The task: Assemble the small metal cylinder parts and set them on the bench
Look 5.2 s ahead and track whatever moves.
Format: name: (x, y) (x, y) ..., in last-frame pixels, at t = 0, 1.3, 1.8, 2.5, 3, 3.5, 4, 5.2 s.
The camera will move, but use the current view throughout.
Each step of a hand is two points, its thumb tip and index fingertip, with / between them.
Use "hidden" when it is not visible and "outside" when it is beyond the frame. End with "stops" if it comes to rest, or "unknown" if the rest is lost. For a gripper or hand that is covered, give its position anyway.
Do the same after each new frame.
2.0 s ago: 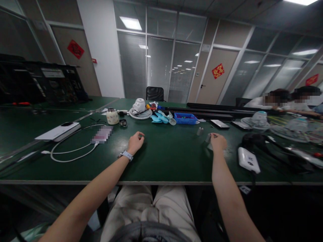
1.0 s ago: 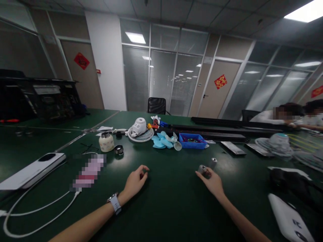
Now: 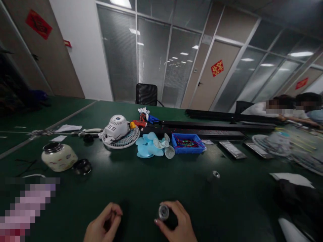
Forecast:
small metal cylinder: (164, 213) (149, 219) (160, 216) (157, 219) (162, 229) (168, 230) (167, 230) (226, 198)
right hand: (158, 225)/(159, 208) (144, 230)/(149, 214) (157, 226)/(161, 217) (153, 231)/(159, 216) (156, 236)/(161, 216) (160, 240)/(166, 219) (161, 241)/(164, 216) (217, 194)/(225, 186)

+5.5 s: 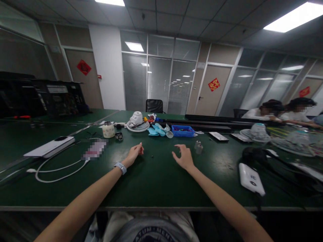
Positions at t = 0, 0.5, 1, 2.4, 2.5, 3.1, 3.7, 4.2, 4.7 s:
small metal cylinder: (199, 149) (199, 149) (199, 149) (200, 149) (196, 149) (159, 153) stops
tiny metal cap: (152, 157) (156, 155) (201, 145) hidden hidden hidden hidden hidden (146, 156)
left hand: (142, 143)/(143, 151) (139, 144)/(139, 150) (142, 144)/(141, 152) (142, 145)/(142, 152) (142, 145)/(142, 152) (147, 148)/(147, 150) (160, 148)/(159, 146) (147, 156)/(145, 150) (145, 148)/(144, 148)
right hand: (175, 152)/(177, 146) (158, 155)/(158, 155) (202, 145)/(202, 145) (196, 152)/(199, 149) (192, 153)/(195, 150) (155, 158)/(159, 154) stops

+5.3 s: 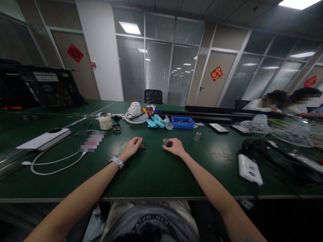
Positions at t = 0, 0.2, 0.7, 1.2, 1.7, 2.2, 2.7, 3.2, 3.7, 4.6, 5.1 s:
small metal cylinder: (166, 142) (189, 139) (198, 140) (207, 141) stops
small metal cylinder: (197, 136) (197, 136) (197, 136) (197, 136) (197, 136) (197, 136) (197, 136) (197, 136) (198, 137) (154, 143) (157, 145)
tiny metal cap: (145, 148) (145, 148) (145, 148) (148, 148) (152, 148) (207, 131) (209, 135) hidden hidden hidden hidden
right hand: (164, 146)/(168, 144) (185, 143)/(189, 142) (203, 135)/(215, 130) (143, 159)/(142, 150) (153, 149)/(152, 144) (206, 132)/(207, 129) (211, 137)/(211, 135) (205, 135)/(208, 132) (194, 137)/(200, 137) (153, 148)/(156, 145) (154, 148)/(156, 144)

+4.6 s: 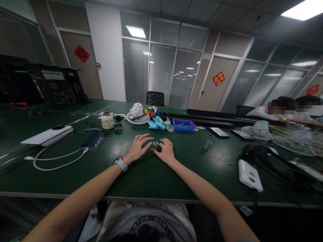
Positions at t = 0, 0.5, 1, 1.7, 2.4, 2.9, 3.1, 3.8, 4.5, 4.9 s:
small metal cylinder: (155, 145) (157, 146) (155, 145) (156, 145) (193, 141) (194, 132) (193, 132) (194, 133) stops
tiny metal cap: hidden hidden (149, 147) (145, 148) (145, 148) (145, 148) (145, 148) (145, 148) (144, 148) (171, 128)
left hand: (150, 144)/(152, 139) (156, 146)/(160, 141) (147, 149)/(151, 146) (139, 140)/(142, 138) (139, 142)/(143, 144) (140, 143)/(144, 145) (140, 143)/(144, 145) (140, 143)/(144, 146) (139, 142)/(142, 143) (139, 142)/(142, 143)
right hand: (153, 149)/(157, 147) (154, 149)/(156, 145) (153, 150)/(157, 146) (153, 150)/(159, 147) (190, 141)/(194, 139) (191, 131)/(197, 132) (191, 131)/(197, 132) (192, 136)/(194, 129) (145, 148)/(143, 148) (172, 130)/(170, 128)

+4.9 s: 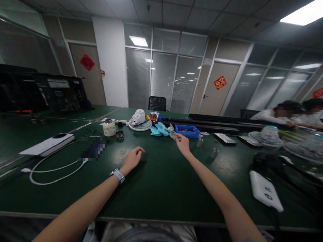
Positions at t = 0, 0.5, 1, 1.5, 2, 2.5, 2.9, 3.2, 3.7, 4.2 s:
small metal cylinder: (214, 153) (214, 153) (214, 153) (214, 153) (214, 153) (214, 153) (214, 153) (213, 153) (213, 153) (160, 155)
tiny metal cap: (175, 135) (202, 135) (201, 136) (200, 136) (201, 136) (201, 137) (201, 136) hidden hidden hidden
left hand: (141, 151)/(144, 152) (141, 152)/(145, 153) (141, 152)/(145, 153) (141, 152)/(145, 154) (141, 152)/(145, 153) (141, 153)/(145, 153) (141, 153)/(145, 154) (142, 153)/(146, 153) (141, 152)/(146, 150) (155, 154)/(156, 149)
right hand: (176, 138)/(174, 135) (203, 137)/(204, 135) (202, 136)/(202, 136) (202, 137)/(201, 137) (201, 137)/(201, 136) (202, 136)/(203, 136) (203, 137)/(204, 136) (203, 140)/(212, 135) (205, 153)/(209, 151) (157, 160)/(158, 153)

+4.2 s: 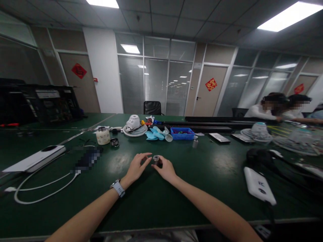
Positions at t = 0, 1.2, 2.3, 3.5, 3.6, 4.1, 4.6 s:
small metal cylinder: (156, 160) (151, 162) (177, 151) (202, 149) stops
tiny metal cap: hidden hidden (144, 163) (152, 159) (169, 148) (203, 146) (202, 145)
left hand: (150, 159)/(152, 154) (152, 154)/(151, 154) (141, 152)/(143, 156) stops
right hand: (153, 166)/(154, 158) (147, 167)/(152, 160) (174, 154)/(177, 152) (156, 158)/(155, 157) (172, 150)/(170, 149) (205, 146)/(204, 146) (204, 146)/(203, 146)

